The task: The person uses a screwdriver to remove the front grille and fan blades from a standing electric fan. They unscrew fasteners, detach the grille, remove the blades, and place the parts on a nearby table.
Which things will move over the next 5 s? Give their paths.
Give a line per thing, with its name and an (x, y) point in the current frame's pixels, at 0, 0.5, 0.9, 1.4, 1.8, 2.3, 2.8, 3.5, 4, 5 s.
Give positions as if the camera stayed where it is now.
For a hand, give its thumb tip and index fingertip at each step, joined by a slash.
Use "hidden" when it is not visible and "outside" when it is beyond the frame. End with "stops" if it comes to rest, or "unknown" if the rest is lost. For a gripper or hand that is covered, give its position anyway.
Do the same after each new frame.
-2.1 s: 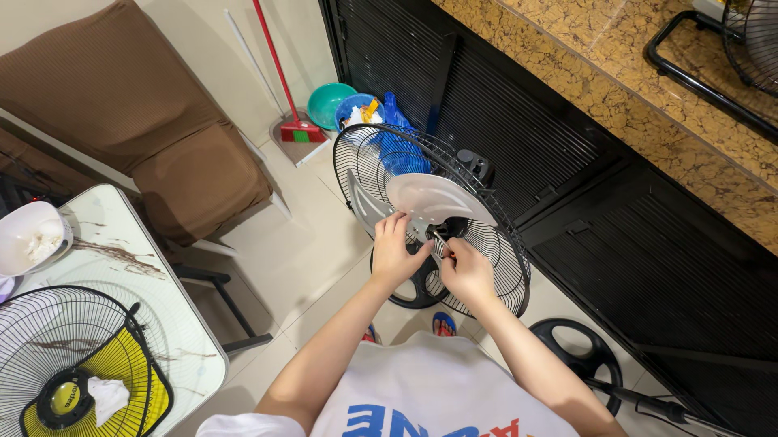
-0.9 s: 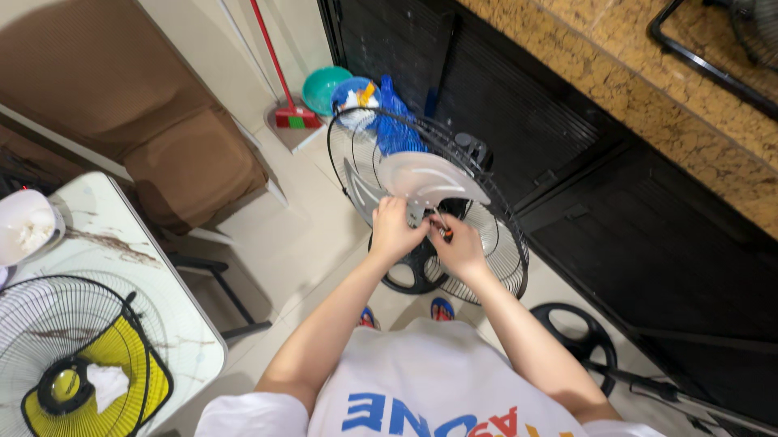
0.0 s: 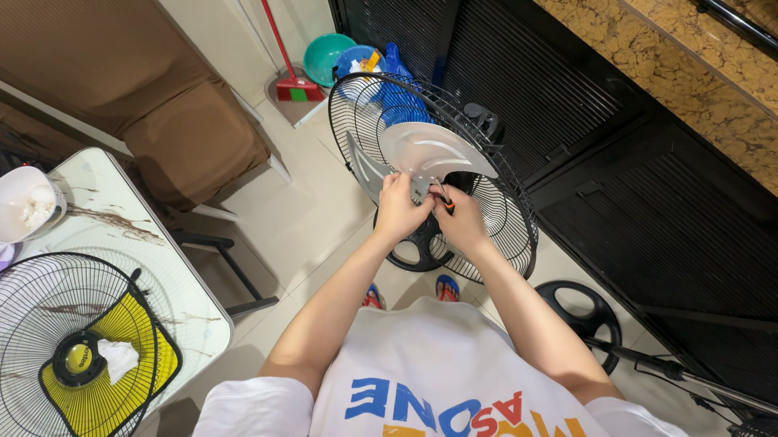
right hand: (436, 200)/(432, 189) (437, 198)/(434, 190) (449, 217)/(457, 201) (452, 218)/(449, 201) (452, 216)/(447, 202) (454, 218)/(446, 202) (462, 221)/(443, 198) (456, 218)/(454, 193) (449, 217)/(445, 199) (455, 219)/(460, 207)

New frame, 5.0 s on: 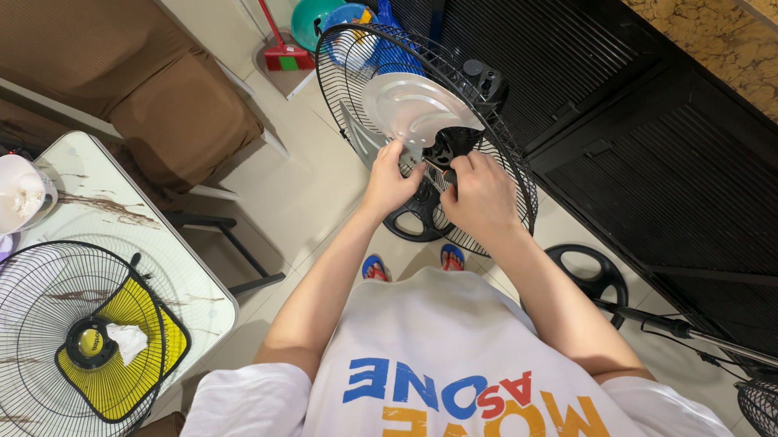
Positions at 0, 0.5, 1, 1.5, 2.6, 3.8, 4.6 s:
screwdriver with black and orange handle: (446, 174) (442, 172) (446, 176) (446, 176) (454, 181) (442, 190) (363, 215)
silver three-blade fan propeller: (415, 149) (414, 148) (414, 148) (414, 149) (415, 148) (442, 154) (442, 154)
left hand: (422, 167)/(410, 144) (423, 166)/(410, 144) (423, 166)/(409, 149) (424, 167)/(409, 148) (425, 166)/(409, 147) (395, 232)/(395, 226) (368, 234)/(369, 230)
right hand: (453, 188)/(457, 174) (443, 188)/(446, 178) (452, 190)/(460, 177) (448, 186)/(453, 175) (453, 185)/(457, 179) (440, 193)/(437, 179) (364, 219)/(358, 209)

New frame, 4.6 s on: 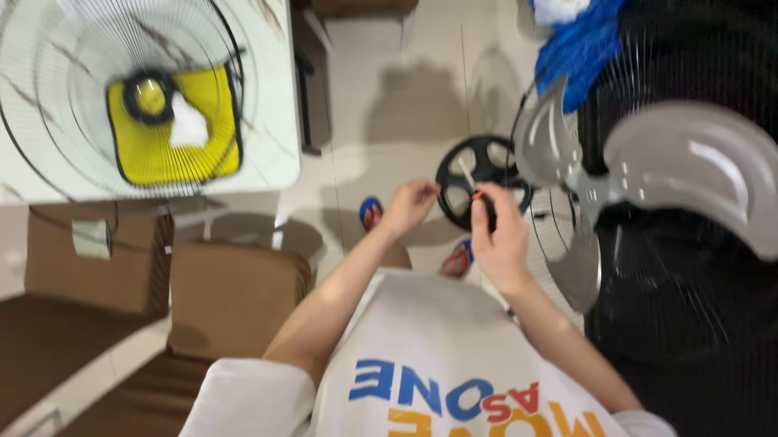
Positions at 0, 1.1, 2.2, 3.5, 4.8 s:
screwdriver with black and orange handle: (480, 198) (428, 88) (435, 111) (418, 139) (428, 248)
left hand: (433, 197)/(435, 194) (400, 98)/(400, 99) (400, 86)/(401, 92) (384, 111)/(388, 111) (331, 223)/(325, 213)
right hand: (478, 203)/(480, 188) (427, 88)/(427, 95) (438, 113)/(438, 114) (408, 137)/(405, 136) (419, 248)/(416, 238)

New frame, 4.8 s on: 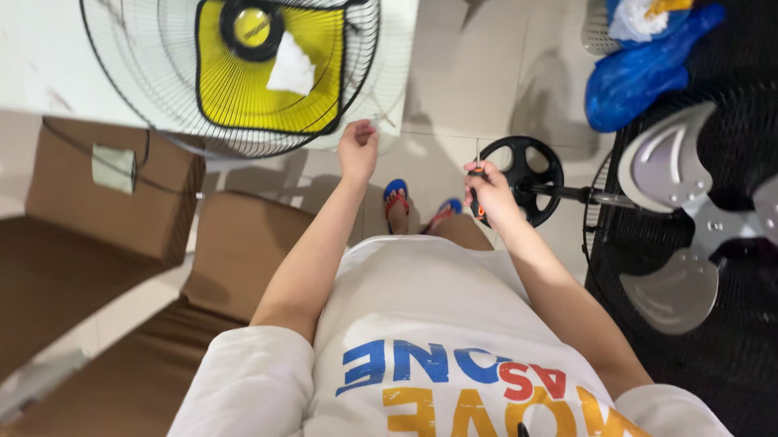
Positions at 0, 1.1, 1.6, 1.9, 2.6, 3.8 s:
screwdriver with black and orange handle: (478, 182) (702, 308) (690, 304) (681, 297) (684, 299) (755, 358)
silver three-blade fan propeller: (715, 226) (715, 226) (711, 217) (702, 212) (701, 211) (709, 201)
left hand: (373, 136)/(368, 124) (696, 186)/(709, 167) (722, 212)/(713, 203) (717, 204)/(704, 201) (723, 221)/(715, 207) (730, 225)/(731, 199)
right hand: (468, 179)/(466, 169) (702, 292)/(731, 289) (694, 294)/(703, 297) (686, 289)/(694, 291) (687, 290)/(695, 290) (775, 331)/outside

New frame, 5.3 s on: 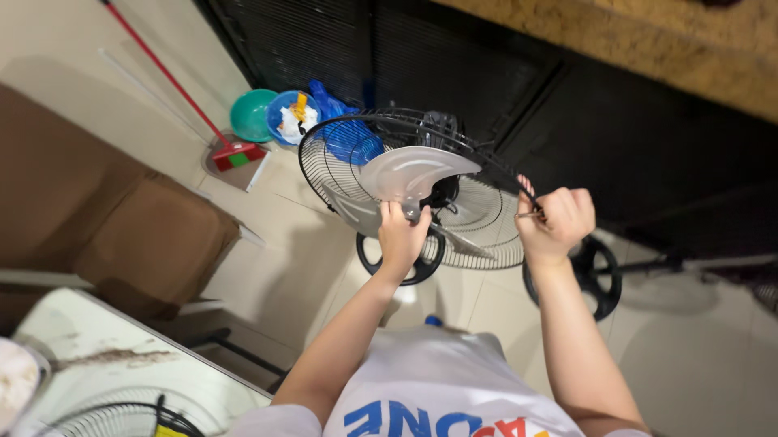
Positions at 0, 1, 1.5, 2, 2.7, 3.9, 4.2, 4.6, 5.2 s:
screwdriver with black and orange handle: (539, 212) (519, 159) (512, 200) (371, 286) (243, 363) outside outside outside outside
silver three-blade fan propeller: (411, 206) (400, 251) outside outside outside outside stops
left hand: (428, 209)/(401, 190) (403, 228)/(387, 212) (327, 350)/(277, 306) outside outside outside outside outside outside
right hand: (525, 187)/(541, 215) (501, 160)/(517, 160) (481, 193)/(494, 179) (342, 288)/(346, 275) (240, 366)/(227, 372) outside outside outside outside

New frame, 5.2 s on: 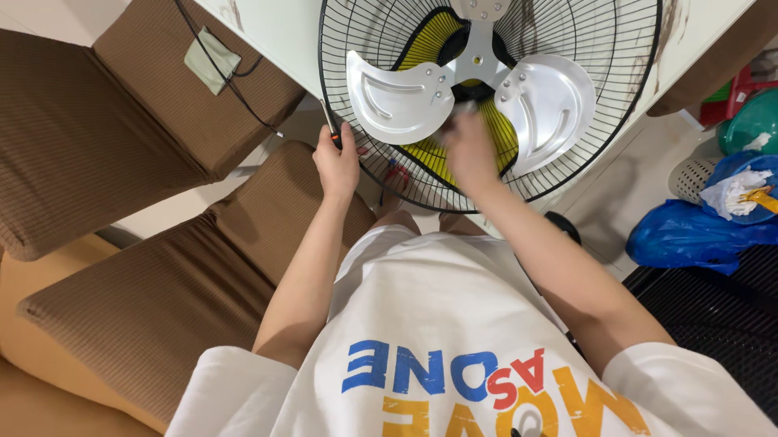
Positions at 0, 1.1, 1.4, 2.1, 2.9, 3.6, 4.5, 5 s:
screwdriver with black and orange handle: (334, 134) (343, 125) (342, 124) (349, 128) (354, 127) (335, 126) outside outside
crumpled white tissue: (462, 113) (519, 65) (562, 4) outside (432, 35) (465, 80) hidden hidden
left hand: (347, 123)/(347, 138) (356, 114)/(352, 134) (354, 116)/(351, 136) (360, 118)/(353, 136) (360, 114)/(355, 130) (360, 128)/(341, 122) outside outside
right hand: (444, 142)/(446, 130) (525, 64)/(520, 56) (564, 15)/(564, 12) outside (447, 40)/(440, 41) (492, 111)/(485, 94) outside outside

